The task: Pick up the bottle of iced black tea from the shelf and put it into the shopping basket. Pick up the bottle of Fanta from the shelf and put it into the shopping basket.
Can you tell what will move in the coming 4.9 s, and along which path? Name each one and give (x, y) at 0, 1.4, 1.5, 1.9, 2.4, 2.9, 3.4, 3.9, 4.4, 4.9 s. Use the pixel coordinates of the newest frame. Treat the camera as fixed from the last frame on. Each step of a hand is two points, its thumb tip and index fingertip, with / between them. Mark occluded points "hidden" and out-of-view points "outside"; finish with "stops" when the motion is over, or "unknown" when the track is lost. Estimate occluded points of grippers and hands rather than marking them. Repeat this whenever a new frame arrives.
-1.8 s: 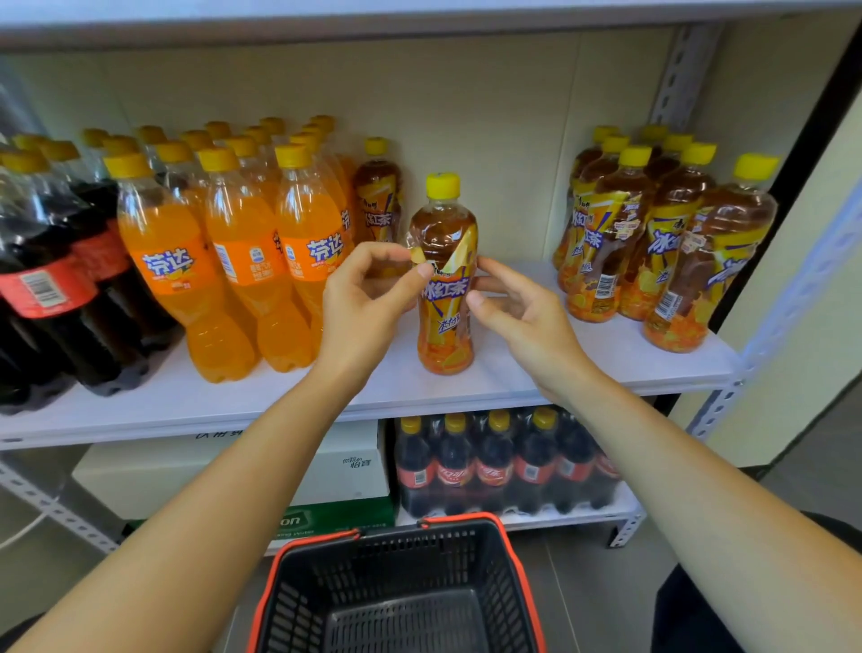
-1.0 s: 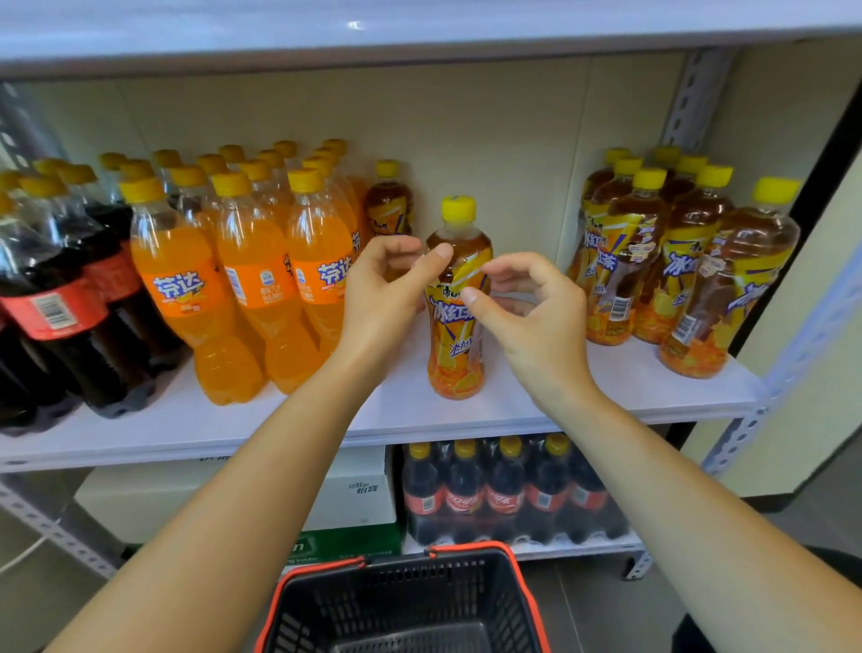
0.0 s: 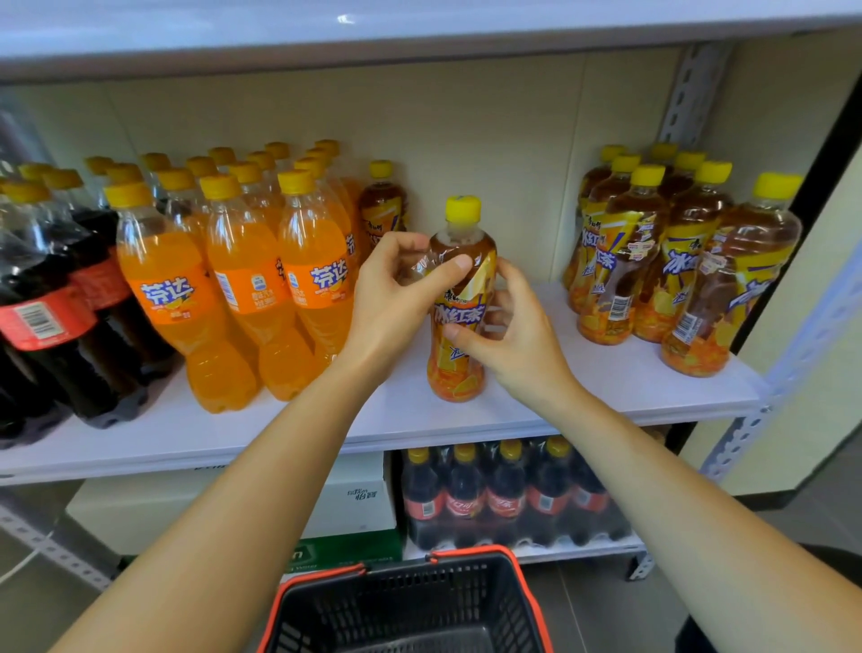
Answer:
iced black tea bottle with yellow cap: (461, 302) outside outside outside outside stops
iced black tea bottle with yellow cap: (382, 218) (382, 218) (382, 218) (382, 218) (382, 218) (382, 218) (382, 218) (396, 230) (429, 256) (421, 361)
left hand: (462, 258)/(433, 251) (294, 630)/(297, 583) (293, 643)/(293, 590) outside/(291, 603) outside/(327, 628) (317, 476)/(325, 467) (345, 426)/(327, 414) (344, 425)/(327, 413) (348, 428)/(331, 411) (395, 423)/(392, 372)
right hand: (443, 326)/(475, 260) outside/(414, 636) outside/(410, 649) outside outside (420, 565)/(401, 546) (405, 323)/(414, 288) (389, 308)/(407, 276) (412, 327)/(430, 293) (443, 446)/(442, 390)

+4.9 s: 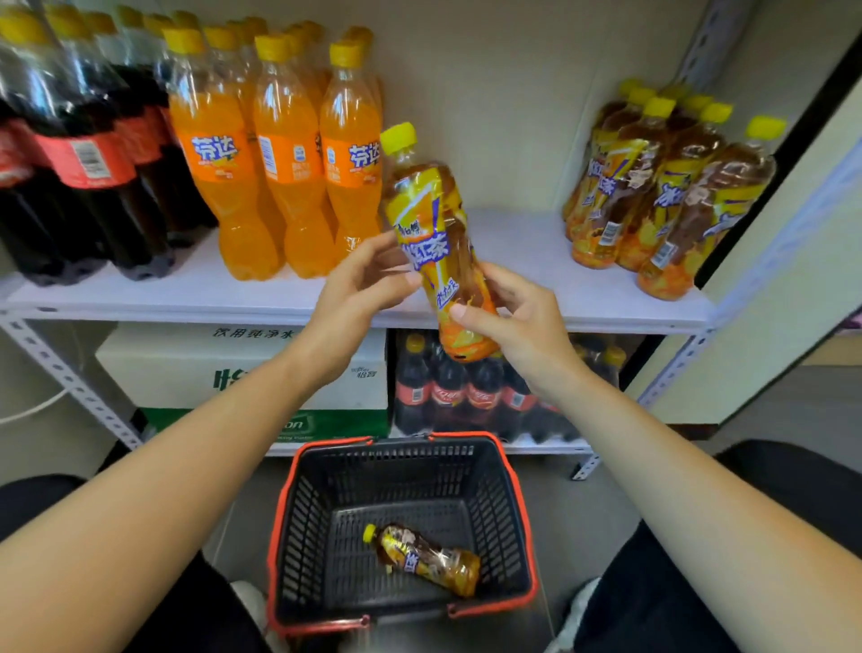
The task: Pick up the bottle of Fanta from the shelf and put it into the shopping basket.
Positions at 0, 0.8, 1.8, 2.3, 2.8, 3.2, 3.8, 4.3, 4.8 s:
iced black tea bottle with yellow cap: (436, 246) (426, 263) (413, 245) (399, 241) (403, 232) (391, 216) (406, 224) (457, 303) (493, 357)
left hand: (418, 282)/(415, 247) (402, 272)/(391, 243) (413, 274)/(393, 218) (416, 269)/(398, 239) (405, 235)/(404, 219) (397, 228)/(391, 202) (428, 285)/(371, 176) (451, 356)/(428, 234) (449, 292)/(457, 250)
right hand: (452, 310)/(456, 267) (482, 322)/(482, 307) (480, 313)/(457, 303) (481, 301)/(445, 314) (469, 298)/(465, 295) (450, 314)/(455, 286) (456, 330)/(431, 328) (490, 278)/(495, 243) (466, 351)/(480, 273)

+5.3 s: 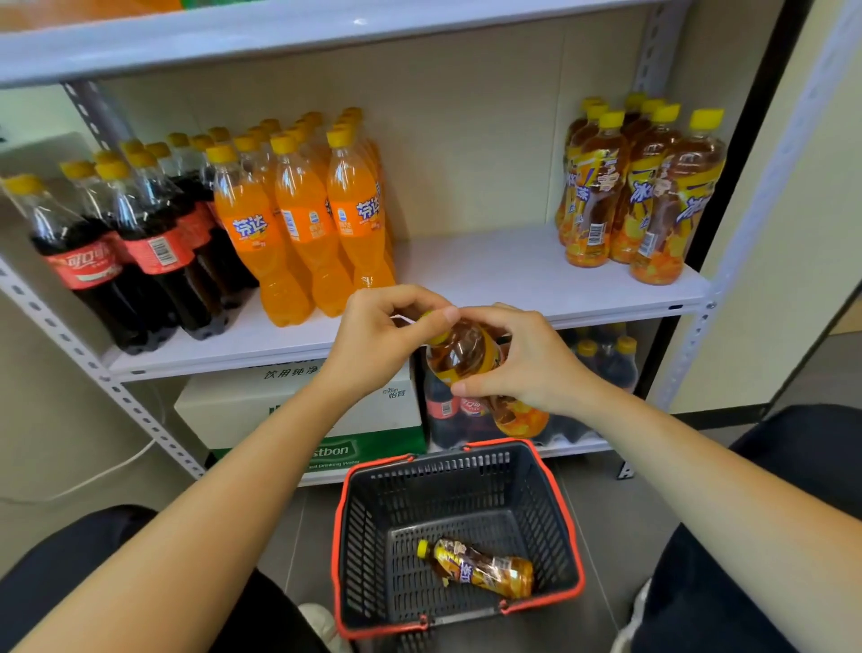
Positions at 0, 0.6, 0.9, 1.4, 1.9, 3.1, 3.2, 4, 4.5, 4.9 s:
iced black tea bottle with yellow cap: (482, 370) (487, 360) (519, 326) (540, 306) (572, 272) (616, 204) stops
orange Fanta bottle: (360, 215) (360, 215) (360, 215) (360, 215) (360, 215) (360, 218) (361, 219) (402, 258) stops
left hand: (451, 309)/(453, 311) (447, 315)/(453, 297) (489, 398)/(500, 360) (494, 337)/(513, 327) (543, 356)/(535, 284) (385, 268)/(336, 248) (382, 267)/(339, 249) (393, 244)/(396, 226) (402, 239)/(384, 222) (404, 245)/(389, 231)
right hand: (452, 388)/(448, 307) (476, 333)/(477, 289) (527, 274)/(516, 267) (529, 303)/(535, 264) (571, 266)/(556, 270) (601, 267)/(631, 249) (604, 267)/(633, 247) (452, 350)/(468, 303) (481, 322)/(479, 298) (476, 324)/(477, 296)

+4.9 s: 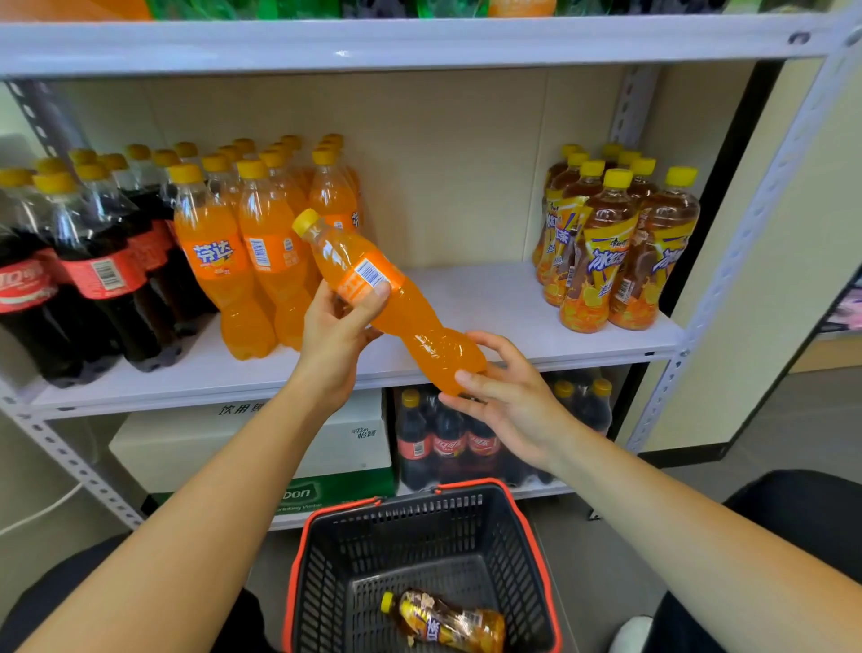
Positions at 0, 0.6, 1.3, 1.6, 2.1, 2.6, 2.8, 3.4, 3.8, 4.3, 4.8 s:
orange Fanta bottle: (388, 302) (395, 297) (442, 347) (444, 379) (451, 398) (466, 397) (469, 394) (486, 356) (479, 331) (464, 345) (486, 275)
left hand: (384, 284)/(368, 266) (380, 279)/(370, 258) (443, 331)/(419, 303) (415, 303)/(419, 281) (441, 339)/(438, 302) (417, 318)/(432, 305) (429, 335)/(433, 300) (452, 425)/(450, 345) (452, 416)/(440, 348) (437, 411)/(439, 337) (400, 339)/(406, 317)
right hand: (458, 371)/(458, 338) (465, 359)/(457, 345) (427, 383)/(452, 323) (443, 402)/(441, 353) (435, 413)/(444, 359) (441, 411)/(450, 346) (447, 402)/(453, 345) (480, 328)/(481, 324) (472, 348)/(472, 309) (471, 327)/(461, 319) (463, 311)/(493, 251)

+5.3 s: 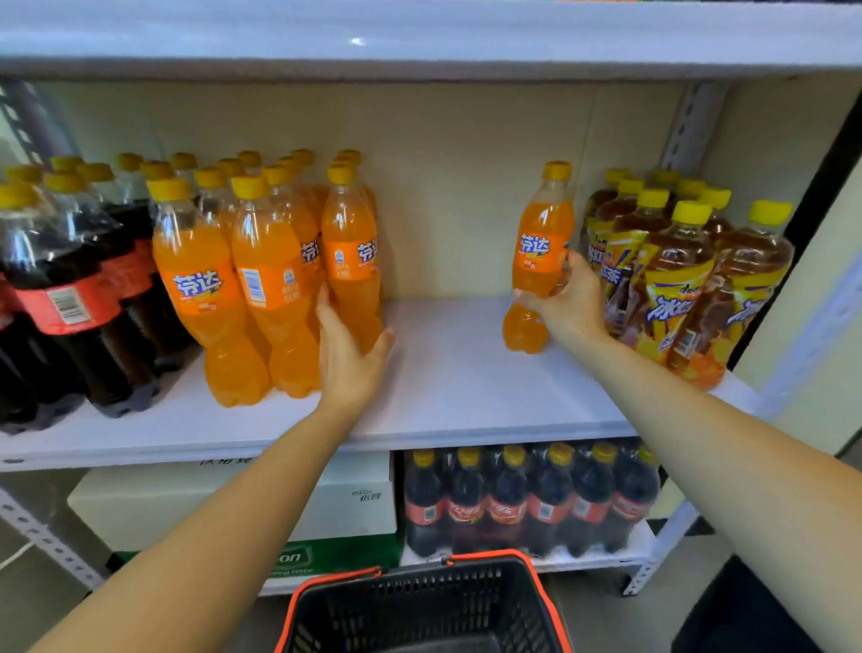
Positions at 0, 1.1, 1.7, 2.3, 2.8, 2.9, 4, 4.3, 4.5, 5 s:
orange Fanta bottle: (541, 259) (544, 228) stops
orange Fanta bottle: (353, 261) (396, 271) (452, 331) (419, 353) (429, 334) (431, 334) (430, 306) (426, 315) (434, 303) (434, 320)
left hand: (391, 330)/(326, 283) (409, 334)/(383, 285) (470, 348)/(444, 306) (385, 308)/(372, 293) (384, 314)/(374, 294) (386, 309)/(369, 294) (429, 338)/(370, 251) (428, 317)/(395, 287) (445, 340)/(405, 276) (430, 315)/(408, 285)
right hand: (510, 295)/(541, 262) (521, 290)/(557, 270) (448, 427)/(475, 369) (492, 399)/(494, 362) (536, 369)/(523, 356) (544, 364)/(528, 345) (528, 366)/(497, 363) (507, 399)/(510, 344) (520, 377)/(503, 352) (531, 383)/(504, 374)

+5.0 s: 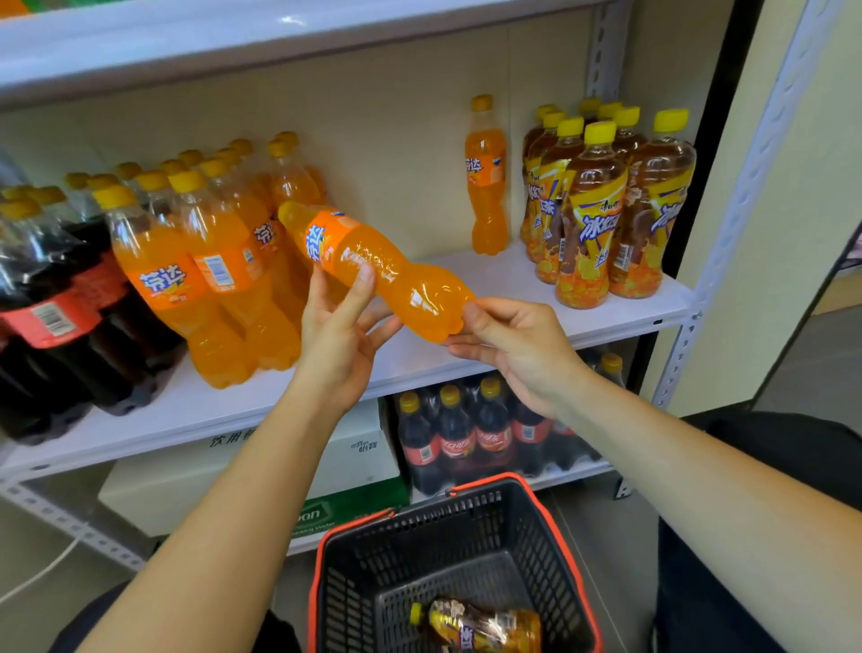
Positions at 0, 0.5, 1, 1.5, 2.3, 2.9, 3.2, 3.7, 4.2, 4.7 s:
orange Fanta bottle: (370, 267) (357, 250) (401, 264) (409, 316) (393, 287) (413, 263) (449, 225) (490, 190) (490, 182) (487, 182)
orange Fanta bottle: (295, 189) (295, 189) (295, 189) (295, 189) (295, 189) (295, 189) (295, 189) (315, 213) (354, 216) (361, 252)
left hand: (373, 265)/(355, 246) (392, 286)/(307, 228) (434, 314)/(356, 230) (332, 239)/(337, 212) (303, 248)/(291, 231) (339, 257)/(326, 229) (354, 273)/(315, 247) (359, 267)/(310, 243) (381, 273)/(354, 248) (400, 306)/(380, 276)
right hand: (469, 308)/(450, 307) (476, 303)/(437, 329) (425, 363)/(429, 306) (457, 349)/(458, 296) (447, 341)/(452, 289) (446, 317)/(453, 283) (455, 282)/(472, 258) (478, 241)/(504, 226) (478, 255)/(512, 223) (393, 359)/(416, 309)

